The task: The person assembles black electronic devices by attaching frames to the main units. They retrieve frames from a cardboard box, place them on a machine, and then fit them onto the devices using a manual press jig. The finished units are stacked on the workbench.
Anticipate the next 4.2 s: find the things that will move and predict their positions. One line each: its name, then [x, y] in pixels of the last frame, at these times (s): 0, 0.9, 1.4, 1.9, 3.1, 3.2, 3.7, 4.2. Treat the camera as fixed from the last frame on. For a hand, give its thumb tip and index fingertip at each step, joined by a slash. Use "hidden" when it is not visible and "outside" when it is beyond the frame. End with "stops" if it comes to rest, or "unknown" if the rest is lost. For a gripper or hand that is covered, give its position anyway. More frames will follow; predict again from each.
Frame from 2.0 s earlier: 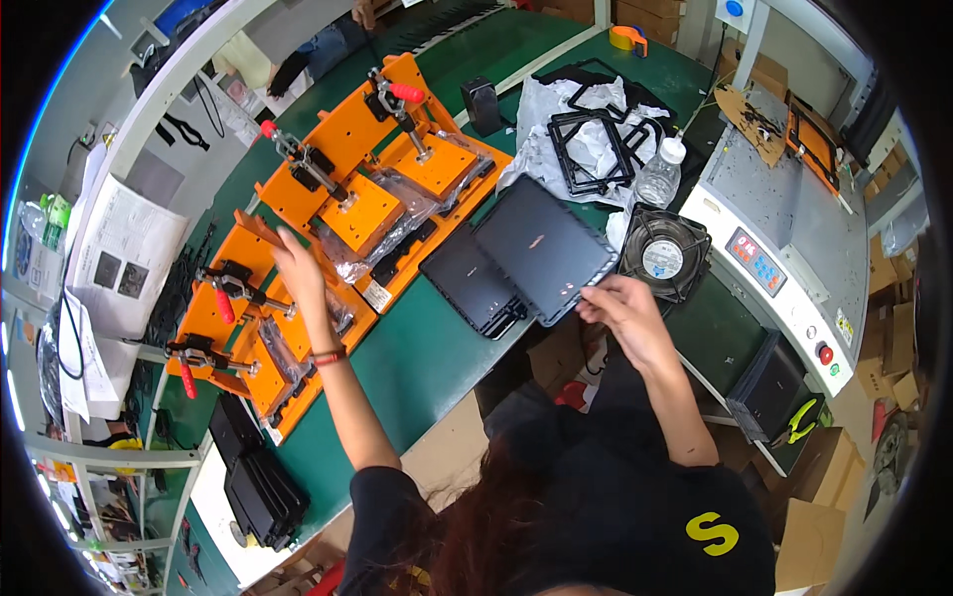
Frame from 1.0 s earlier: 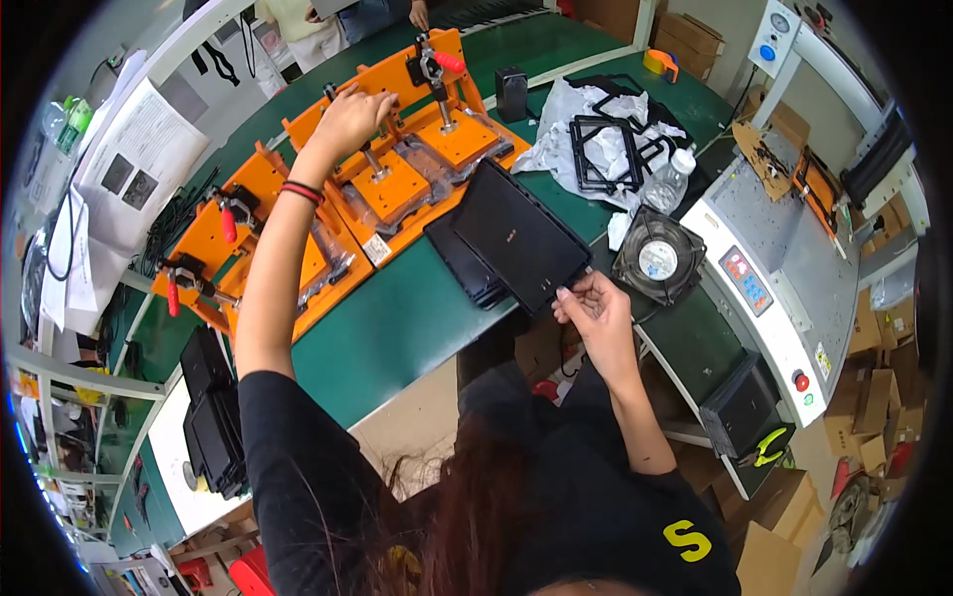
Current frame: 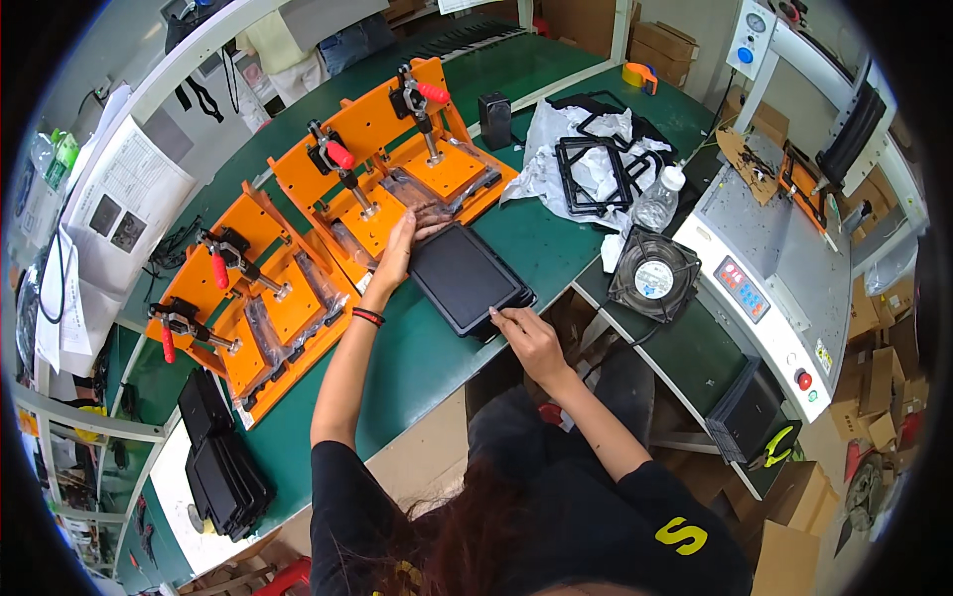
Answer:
black plastic frame: hidden hidden outside outside [624, 401] [627, 391] [676, 382] [696, 398]
left hand: [409, 209]/[434, 204] [575, 410]/[605, 358] [724, 428]/[731, 433] [725, 373]/[736, 364] [592, 361]/[660, 361] [607, 361]/[672, 346] [687, 397]/[730, 353] [729, 375]/[749, 361]
right hand: [507, 329]/[497, 309] [650, 377]/[695, 331] outside outside [614, 490]/[618, 473] [617, 480]/[627, 462] [644, 463]/[668, 447] [663, 458]/[676, 444]

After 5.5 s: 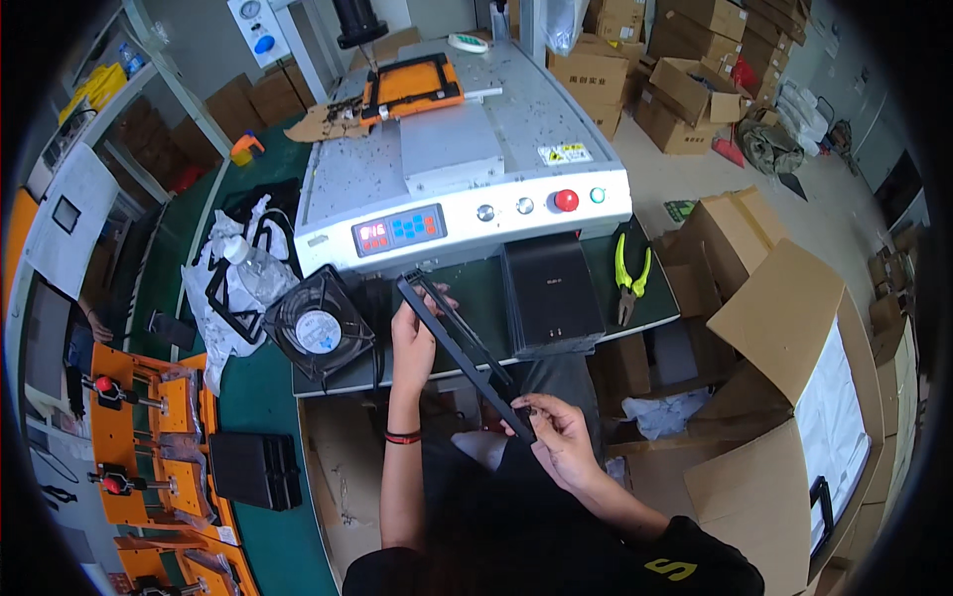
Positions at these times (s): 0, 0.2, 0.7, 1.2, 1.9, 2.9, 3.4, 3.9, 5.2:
black plastic frame: [466, 358] [465, 365] [461, 358] [445, 370] [549, 276] [410, 109] [408, 106] [412, 107] [393, 102]
black plastic frame: [411, 83] [411, 83] [411, 83] [411, 83] [411, 83] [269, 485] [310, 458] [310, 459] [308, 480]
left hand: [431, 297]/[443, 291] [438, 299]/[447, 292] [449, 298]/[456, 294] [456, 308]/[458, 300] [433, 117]/[349, 108] [281, 515]/[196, 461] [310, 496]/[250, 421] [305, 483]/[256, 417] [306, 505]/[264, 450]
right hand: [533, 418]/[518, 400] [533, 420]/[516, 404] [524, 416]/[500, 405] [516, 416]/[494, 405] [614, 343]/[587, 336] [414, 147]/[418, 138] [411, 131]/[415, 122] [422, 145]/[425, 122] [390, 111]/[405, 101]

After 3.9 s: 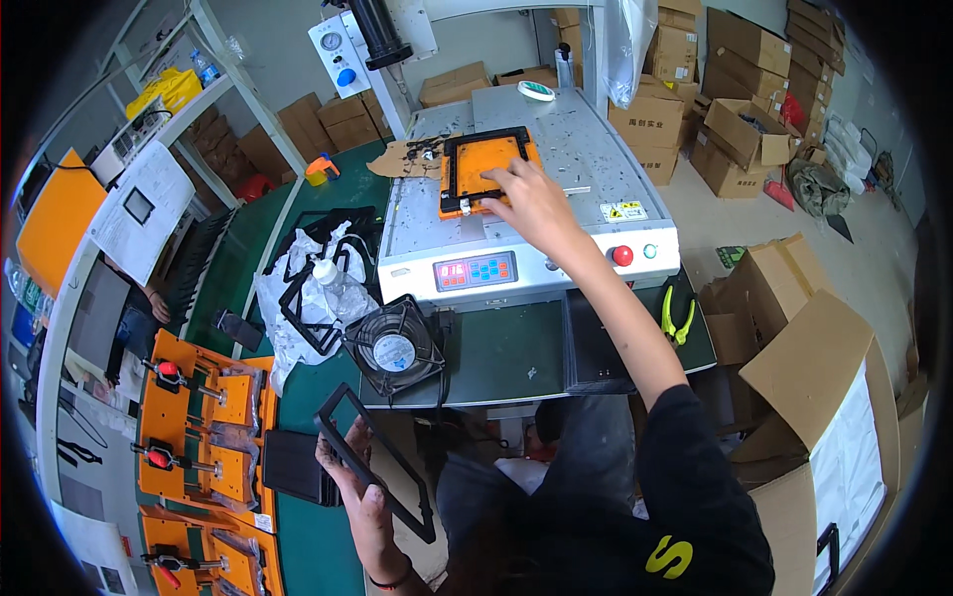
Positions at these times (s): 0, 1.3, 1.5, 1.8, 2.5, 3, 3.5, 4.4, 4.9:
black plastic frame: [488, 164] [470, 157] [479, 165] [478, 170] [481, 170] [467, 157] [289, 247] hidden hidden
black plastic frame: [375, 462] [367, 482] [362, 492] [368, 484] [375, 471] [367, 481] [368, 503] [509, 443] [499, 467]
black plastic frame: hidden hidden hidden hidden hidden hidden hidden [822, 540] [886, 465]
left hand: [372, 481]/[326, 422] [365, 501]/[327, 452] [354, 507]/[321, 463] [364, 499]/[328, 453] [369, 488]/[338, 441] [364, 499]/[329, 451] [367, 530]/[336, 467] [496, 458]/[485, 391] [498, 480]/[474, 412]
right hand: [495, 198]/[498, 177] [467, 164]/[480, 154] [476, 179]/[490, 170] [442, 183]/[436, 167] [459, 184]/[457, 161] [465, 163]/[474, 152] [317, 232]/[309, 195] [818, 539]/[822, 550] [880, 467]/[888, 466]

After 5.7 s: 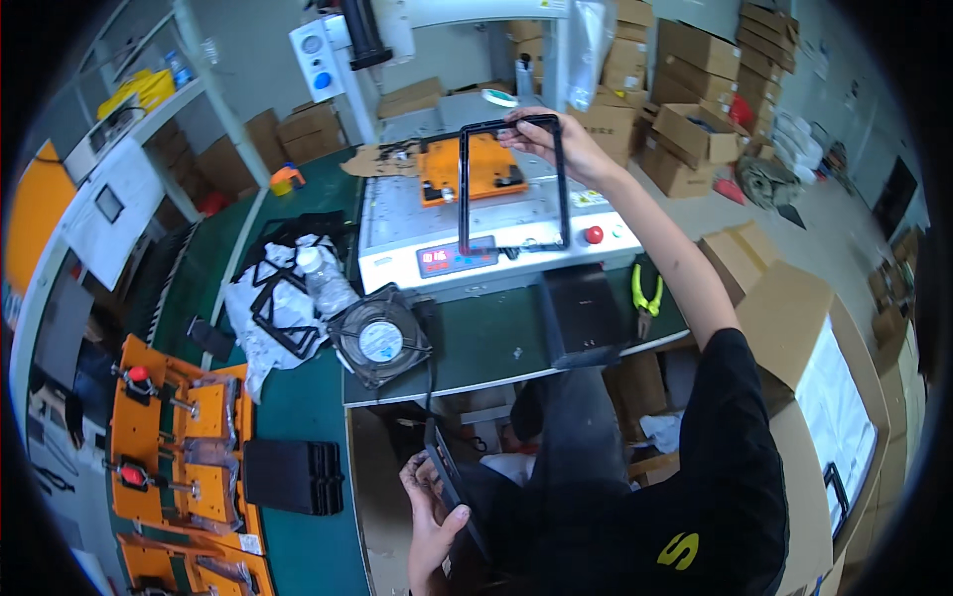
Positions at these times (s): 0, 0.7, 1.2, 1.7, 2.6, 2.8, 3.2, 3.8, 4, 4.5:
black plastic frame: [459, 492] [444, 487] [444, 489] [449, 485] [450, 478] [445, 481] [439, 477] [442, 463] [440, 475] [421, 495]
black plastic frame: [514, 185] [451, 163] [463, 161] [459, 164] [462, 162] [460, 163] [463, 162] [466, 164] [461, 158] [314, 159]
left hand: [467, 506]/[419, 453] [449, 494]/[407, 456] [452, 497]/[405, 461] [458, 494]/[405, 456] [461, 486]/[410, 449] [456, 488]/[407, 453] [445, 483]/[399, 450] [450, 472]/[401, 435] [447, 483]/[398, 450] [438, 508]/[380, 476]
right hand: [525, 122]/[507, 120] [473, 122]/[464, 119] [472, 188]/[468, 176] [473, 188]/[464, 180] [485, 190]/[469, 175] [469, 180]/[452, 163] [437, 172]/[434, 160] [443, 172]/[439, 163] [452, 185]/[459, 176] [307, 162]/[322, 146]

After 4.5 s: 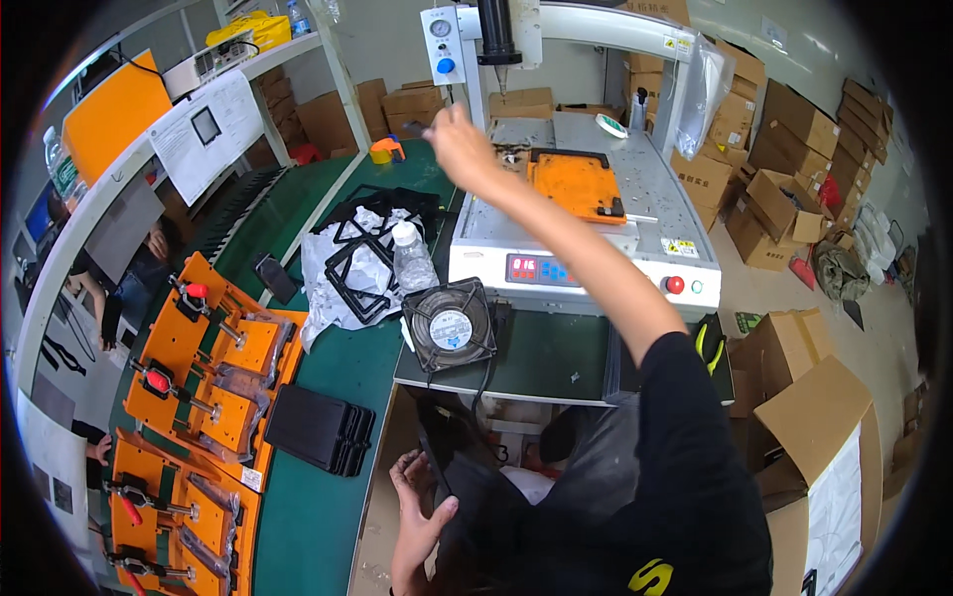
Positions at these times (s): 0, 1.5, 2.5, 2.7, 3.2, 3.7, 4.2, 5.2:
black plastic frame: [444, 483] [516, 454] [480, 458] [478, 461] [483, 480] [453, 484] [483, 476] [520, 459]
black plastic frame: hidden [801, 593] [806, 591] [842, 549] [624, 110] [574, 178] stops
left hand: [456, 500]/[409, 453] [522, 455]/[512, 411] [477, 460]/[469, 420] [478, 465]/[469, 424] [492, 502]/[463, 446] [468, 492]/[432, 442] [496, 496]/[467, 442] [527, 486]/[513, 426]
right hand: [424, 138]/[442, 128] [801, 581]/[794, 595] [817, 560]/[826, 547] [870, 488]/[871, 484] [627, 151]/[633, 143] [575, 197]/[578, 189] [550, 190]/[546, 174] [588, 171]/[592, 158]

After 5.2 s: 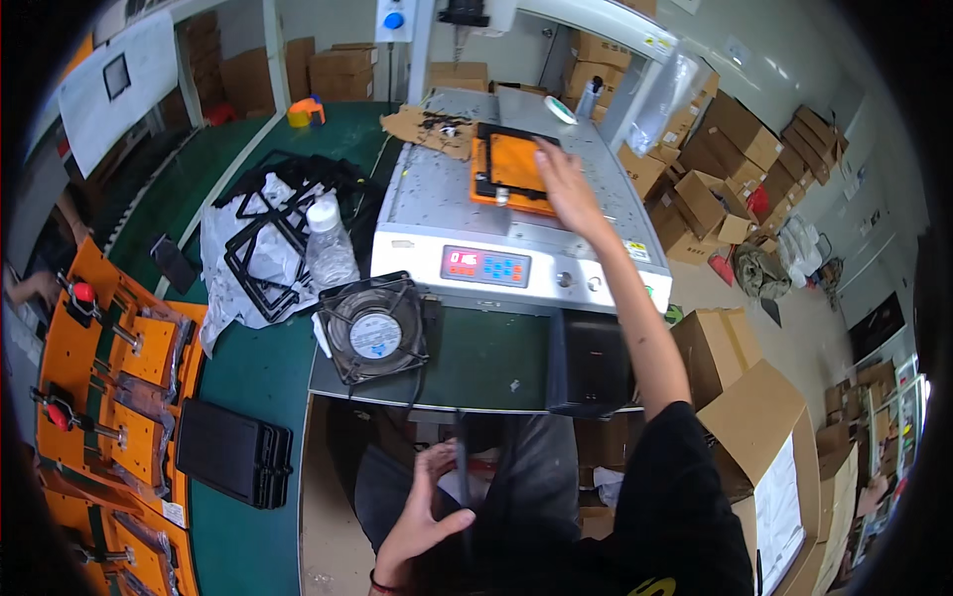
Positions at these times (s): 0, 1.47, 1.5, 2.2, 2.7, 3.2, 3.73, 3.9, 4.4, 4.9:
black plastic frame: [463, 484] [498, 374] [498, 374] [496, 371] [479, 374] [468, 390] [436, 360] stops
black plastic frame: [517, 164] [542, 169] [540, 168] [530, 168] [530, 169] [288, 163] hidden hidden hidden hidden
black plastic frame: hidden hidden hidden hidden hidden hidden [789, 559] [789, 559] [746, 591] [824, 517]
left hand: [477, 515]/[449, 445] [491, 410]/[502, 332] unknown
right hand: [539, 157]/[541, 142] [509, 143]/[559, 111] [507, 143]/[558, 111] [521, 149]/[559, 117] [537, 196]/[542, 183] [323, 195]/[326, 184] [591, 214]/[607, 183] [781, 449]/[780, 446] outside [836, 506]/[840, 505]

